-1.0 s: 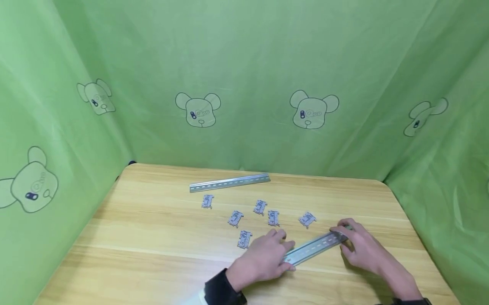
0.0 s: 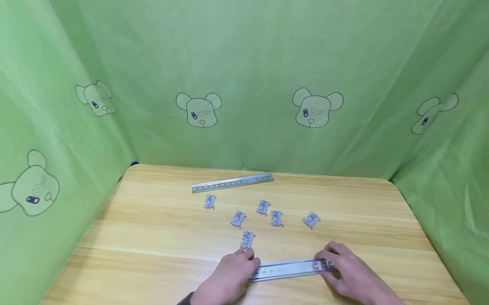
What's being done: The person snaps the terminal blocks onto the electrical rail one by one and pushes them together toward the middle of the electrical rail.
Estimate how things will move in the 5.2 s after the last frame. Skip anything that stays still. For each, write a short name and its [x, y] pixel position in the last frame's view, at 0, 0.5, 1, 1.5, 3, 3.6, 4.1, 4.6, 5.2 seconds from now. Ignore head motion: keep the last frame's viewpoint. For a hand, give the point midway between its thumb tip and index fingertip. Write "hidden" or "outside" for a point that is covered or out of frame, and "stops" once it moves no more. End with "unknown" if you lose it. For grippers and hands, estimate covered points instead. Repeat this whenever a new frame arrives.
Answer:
slotted metal DIN rail: [287, 269] [264, 269] [251, 262] [248, 255] [254, 248] [255, 244] stops
gray terminal block: [312, 220] [312, 220] [312, 220] [312, 220] [311, 220] [312, 224] [311, 234] [308, 244] [309, 246]
gray terminal block: [248, 241] [248, 241] [248, 241] [247, 239] [247, 232] [248, 229] stops
left hand: [266, 270] [235, 260] [225, 257] [224, 251] [227, 243] [229, 239] stops
right hand: [327, 265] [307, 268] [296, 262] [292, 256] [321, 217] [319, 222] [319, 233] [319, 244] [320, 248]

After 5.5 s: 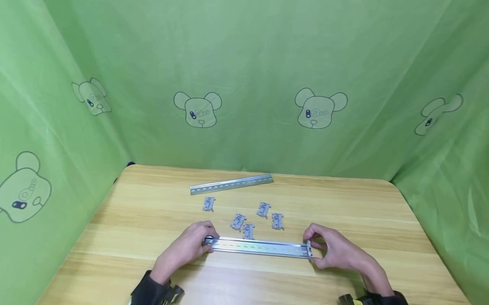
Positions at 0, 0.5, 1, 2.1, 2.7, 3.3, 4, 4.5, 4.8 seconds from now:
gray terminal block: [309, 249] [302, 249] [285, 248] [262, 249] [254, 250] [249, 250] stops
right hand: [321, 250] [313, 251] [296, 250] [272, 249] [264, 249] [259, 248] [258, 247] [264, 238] [282, 217]

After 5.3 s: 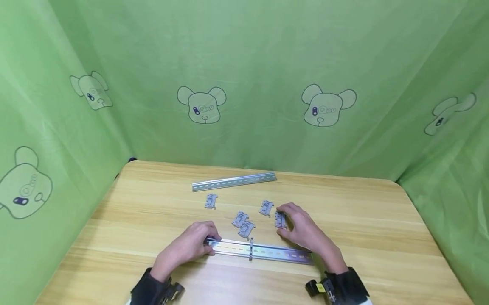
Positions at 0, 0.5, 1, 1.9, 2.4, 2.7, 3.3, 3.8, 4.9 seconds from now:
gray terminal block: [280, 220] [282, 222] [288, 227] [313, 248] [315, 254] [315, 256] [315, 257] [314, 256] [304, 253]
right hand: [288, 218] [290, 219] [297, 225] [323, 247] [327, 254] [327, 256] [325, 258] [325, 257] [314, 254]

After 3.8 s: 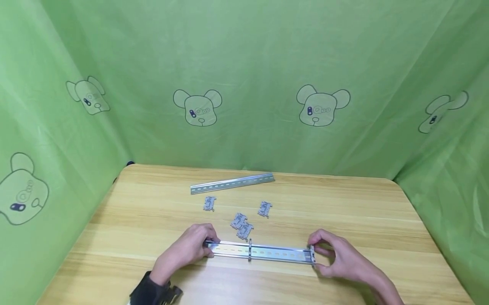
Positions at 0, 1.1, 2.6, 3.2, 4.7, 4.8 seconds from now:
gray terminal block: [313, 255] [302, 253] [261, 251] [256, 250] stops
right hand: [323, 256] [313, 253] [272, 250] [267, 249] [275, 207] [275, 207]

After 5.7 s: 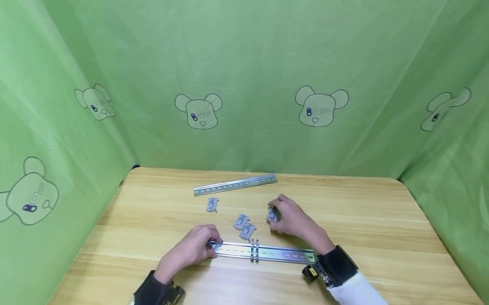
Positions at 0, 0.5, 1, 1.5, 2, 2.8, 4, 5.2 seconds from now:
gray terminal block: [272, 215] [291, 227] [311, 247] [318, 254] [314, 255] [290, 252] [263, 250] [257, 249]
right hand: [281, 214] [300, 227] [319, 244] [328, 254] [324, 255] [301, 252] [274, 248] [264, 248]

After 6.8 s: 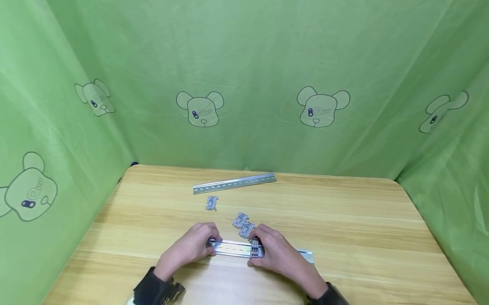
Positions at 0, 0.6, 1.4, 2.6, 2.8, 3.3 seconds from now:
slotted metal DIN rail: [260, 251] [259, 251] [260, 251] [249, 236] [249, 232] [249, 229]
gray terminal block: [252, 248] [252, 248] [251, 250] [246, 234] [246, 231] [246, 227]
gray terminal block: [254, 248] [254, 248] [253, 250] [249, 234] [249, 231] [248, 227]
gray terminal block: [257, 248] [257, 248] [256, 250] [251, 234] [251, 231] [251, 227]
gray terminal block: [247, 230] [247, 230] [247, 230] [247, 218] [246, 215] [247, 212]
gray terminal block: [241, 220] [241, 220] [241, 220] [238, 213] [238, 211] [237, 208]
left hand: [232, 245] [231, 246] [231, 245] [228, 231] [228, 228] [228, 225]
right hand: [260, 250] [259, 249] [275, 247] [296, 239] [295, 236] [295, 231]

